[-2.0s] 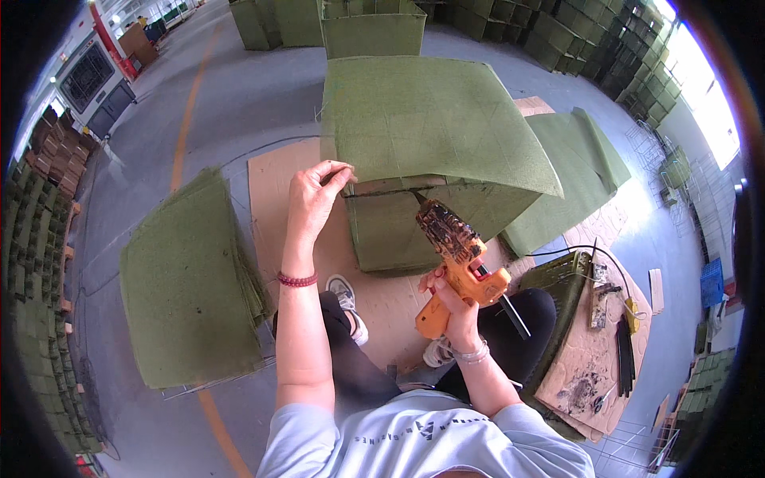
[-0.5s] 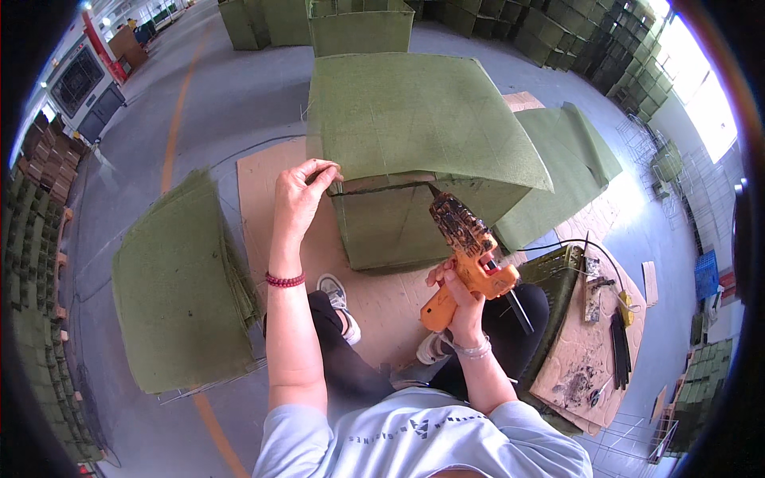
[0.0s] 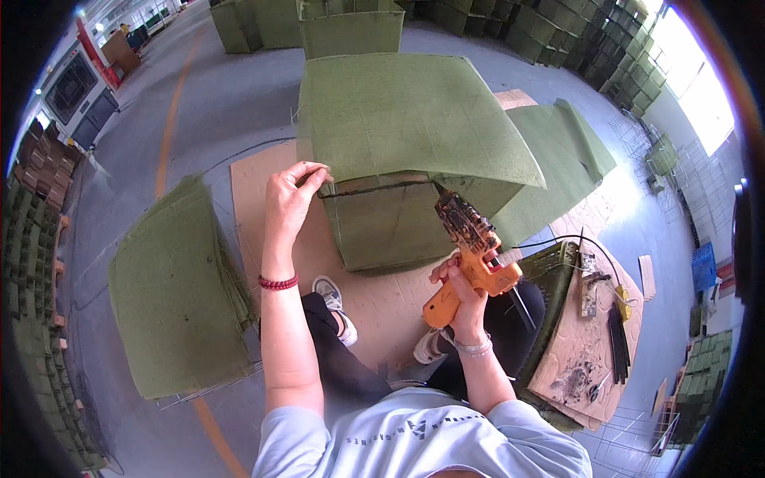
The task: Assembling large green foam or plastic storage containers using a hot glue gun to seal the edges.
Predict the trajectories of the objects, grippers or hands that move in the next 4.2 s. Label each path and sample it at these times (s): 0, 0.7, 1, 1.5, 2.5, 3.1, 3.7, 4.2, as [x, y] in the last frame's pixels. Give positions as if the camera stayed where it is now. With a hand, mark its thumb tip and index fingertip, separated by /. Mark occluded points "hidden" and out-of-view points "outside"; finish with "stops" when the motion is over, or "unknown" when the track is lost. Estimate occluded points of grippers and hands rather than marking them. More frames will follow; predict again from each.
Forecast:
orange hot glue gun: [477, 251] [479, 251] [469, 251] [479, 248] [485, 246] [498, 248] [512, 247] [519, 245]
right hand: [452, 269]/[453, 264] [453, 270]/[455, 263] [446, 273]/[447, 265] [455, 269]/[455, 264] [461, 266]/[462, 259] [474, 263]/[475, 255] [490, 257]/[490, 250] [498, 255]/[498, 249]

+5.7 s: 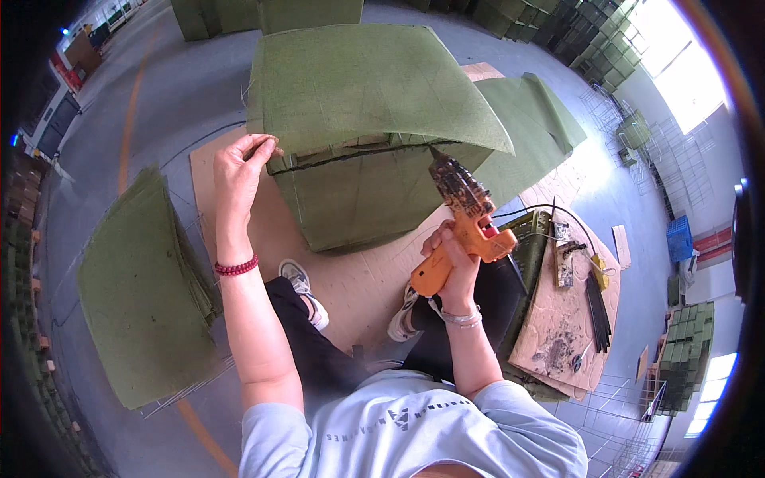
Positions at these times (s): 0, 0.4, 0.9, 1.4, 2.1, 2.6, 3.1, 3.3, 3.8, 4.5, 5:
orange hot glue gun: [470, 216] [465, 216] [464, 217] [456, 222] [357, 234] [359, 237] [356, 235] [356, 235] [358, 236] [397, 236] [473, 219]
green mesh box cover sheet: [368, 86] [367, 86] [367, 86] [362, 86] [353, 88] [353, 87] [353, 86] [353, 86] [357, 88] [359, 88] [373, 84]
right hand: [445, 232]/[446, 225] [442, 233]/[442, 227] [440, 235]/[440, 228] [431, 240]/[431, 230] [337, 261]/[338, 248] [338, 262]/[339, 253] [337, 261]/[340, 251] [336, 262]/[339, 251] [339, 263]/[341, 254] [376, 259]/[376, 247] [451, 233]/[449, 224]

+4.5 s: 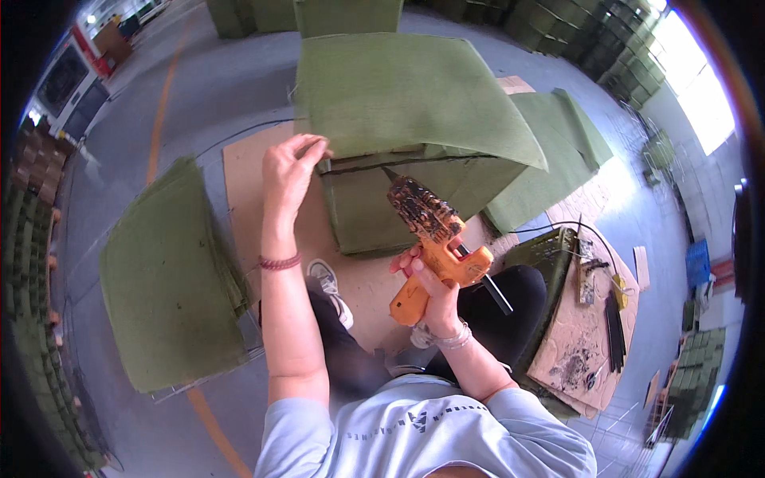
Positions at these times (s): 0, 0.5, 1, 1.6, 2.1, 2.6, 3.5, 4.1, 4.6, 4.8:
orange hot glue gun: [436, 243] [507, 231] [533, 225] [558, 218] [579, 205] [589, 204] [581, 204] [581, 205] [577, 206] [575, 207]
green mesh box cover sheet: [406, 97] [419, 94] [415, 94] [403, 103] [433, 128] [438, 140] [438, 142] [440, 139] stops
right hand: [415, 264]/[415, 252] [486, 244]/[485, 235] [514, 231]/[510, 224] [543, 223]/[537, 221] [566, 209]/[560, 212] [576, 205]/[570, 207] [572, 208]/[566, 208] [568, 212]/[565, 209] unknown

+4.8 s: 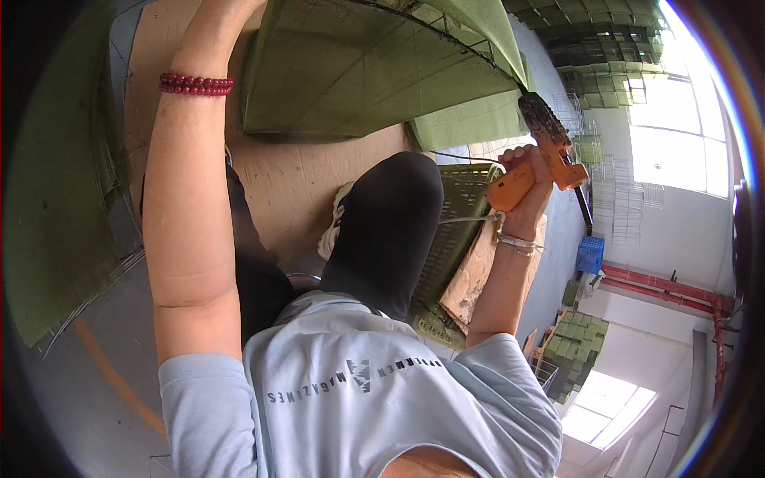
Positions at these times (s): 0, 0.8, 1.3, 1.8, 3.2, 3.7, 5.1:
green mesh box cover sheet: [475, 16] [474, 14] [472, 11] [470, 9] outside outside outside
right hand: [536, 151]/[528, 150] [529, 149]/[524, 148] [526, 149]/[521, 145] [523, 150]/[516, 146] [524, 151]/[519, 149] [522, 149]/[515, 148] [508, 147]/[503, 142]

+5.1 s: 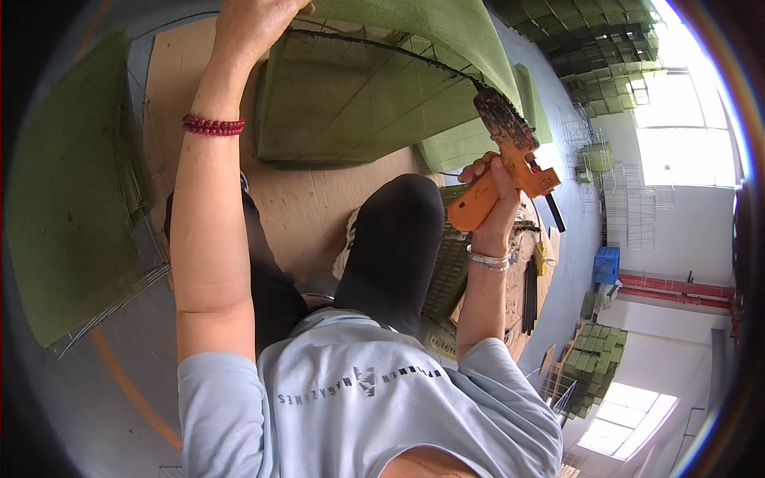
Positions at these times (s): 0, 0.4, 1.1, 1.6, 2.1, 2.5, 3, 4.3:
orange hot glue gun: [510, 155] [521, 150] [587, 229] [537, 276] [542, 269] [529, 256] [558, 230] [558, 230]
green mesh box cover sheet: [412, 17] [404, 4] [425, 4] [414, 0] [403, 12] [411, 21] [405, 8] [409, 10]
left hand: outside/[307, 3] outside [284, 7]/[285, 10] [247, 49]/[264, 34] [224, 45]/[242, 28] [237, 60]/[251, 40] [270, 74]/[257, 66] [450, 94]/[442, 107]
right hand: [494, 161]/[489, 157] [488, 169]/[480, 161] [519, 221]/[511, 206] [514, 276]/[509, 267] [510, 258]/[508, 252] [506, 252]/[499, 247] [508, 187]/[495, 184] [481, 116]/[468, 120]

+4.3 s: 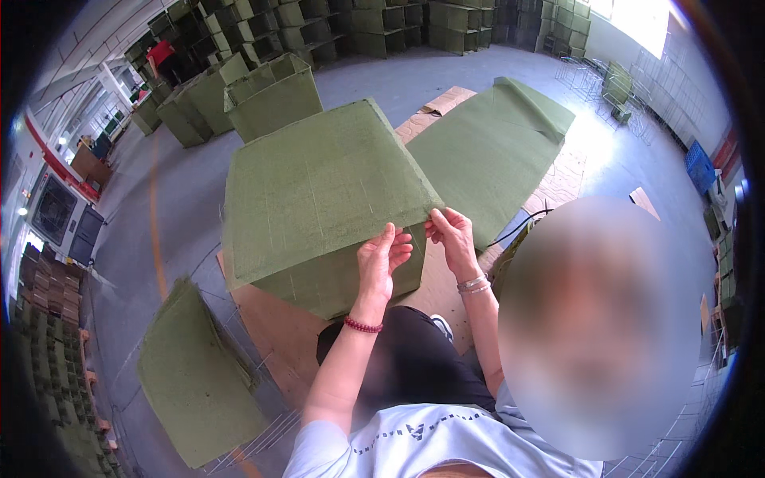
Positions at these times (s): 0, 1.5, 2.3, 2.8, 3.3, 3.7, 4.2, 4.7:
left hand: [389, 226]/[400, 233] [398, 226]/[405, 231] [378, 233]/[385, 239] [359, 241]/[368, 246] [354, 243]/[366, 248] [341, 247]/[352, 254] [325, 252]/[335, 256] [330, 252]/[340, 259]
right hand: [436, 210]/[431, 221] [421, 215]/[416, 222] [400, 223]/[396, 231] [378, 233]/[376, 242] [374, 236]/[372, 242] [356, 242]/[355, 249] [352, 241]/[352, 249] [342, 244]/[342, 253]

